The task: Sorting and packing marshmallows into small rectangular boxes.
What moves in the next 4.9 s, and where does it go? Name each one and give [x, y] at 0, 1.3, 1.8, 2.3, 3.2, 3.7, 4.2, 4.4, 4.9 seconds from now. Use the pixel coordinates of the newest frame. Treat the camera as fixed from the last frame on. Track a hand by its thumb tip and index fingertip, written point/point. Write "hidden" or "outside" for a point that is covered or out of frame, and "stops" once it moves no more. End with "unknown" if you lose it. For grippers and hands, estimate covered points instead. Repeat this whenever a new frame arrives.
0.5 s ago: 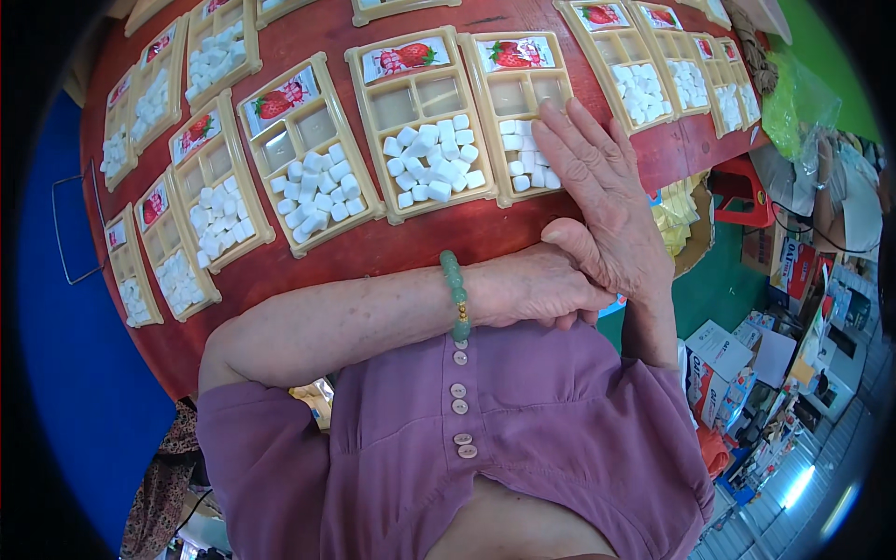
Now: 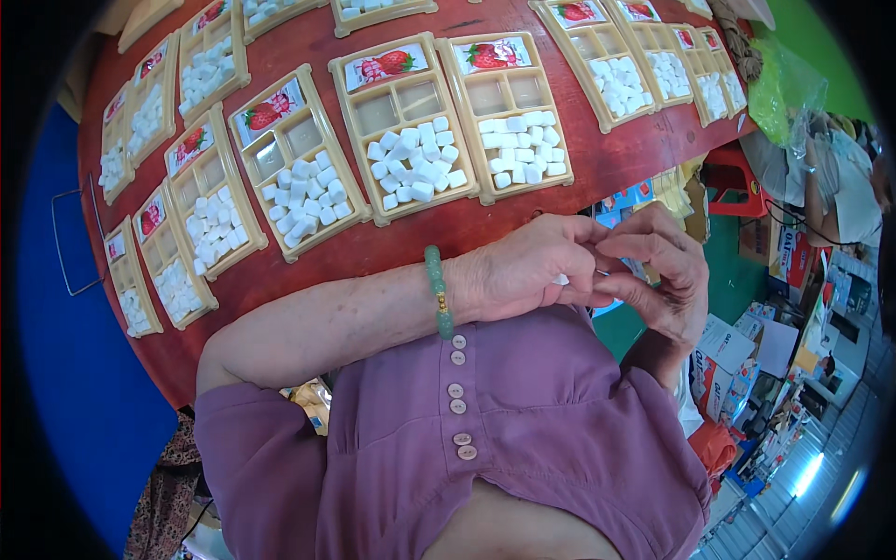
left hand: [596, 275]/[628, 250] [587, 295]/[611, 284] [586, 294]/[611, 282] [589, 294]/[613, 283] [588, 288]/[613, 283] [600, 279]/[608, 288] [596, 286]/[612, 288] [595, 284]/[610, 288] [587, 302]/[596, 312]
right hand: [594, 293]/[603, 248] [524, 161]/[518, 143] [517, 162]/[519, 141] [521, 165]/[517, 145] [550, 178]/[542, 153] [540, 195]/[536, 173] [532, 199]/[533, 178] [534, 197]/[531, 181] [537, 203]/[532, 130]

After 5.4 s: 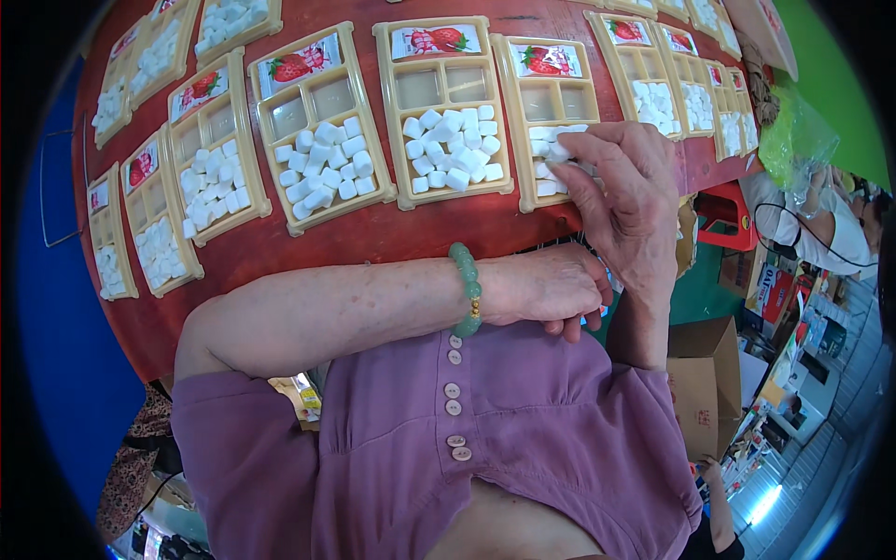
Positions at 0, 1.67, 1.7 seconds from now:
right hand: [570, 171]/[570, 140] [558, 188]/[555, 169] [559, 188]/[556, 169]

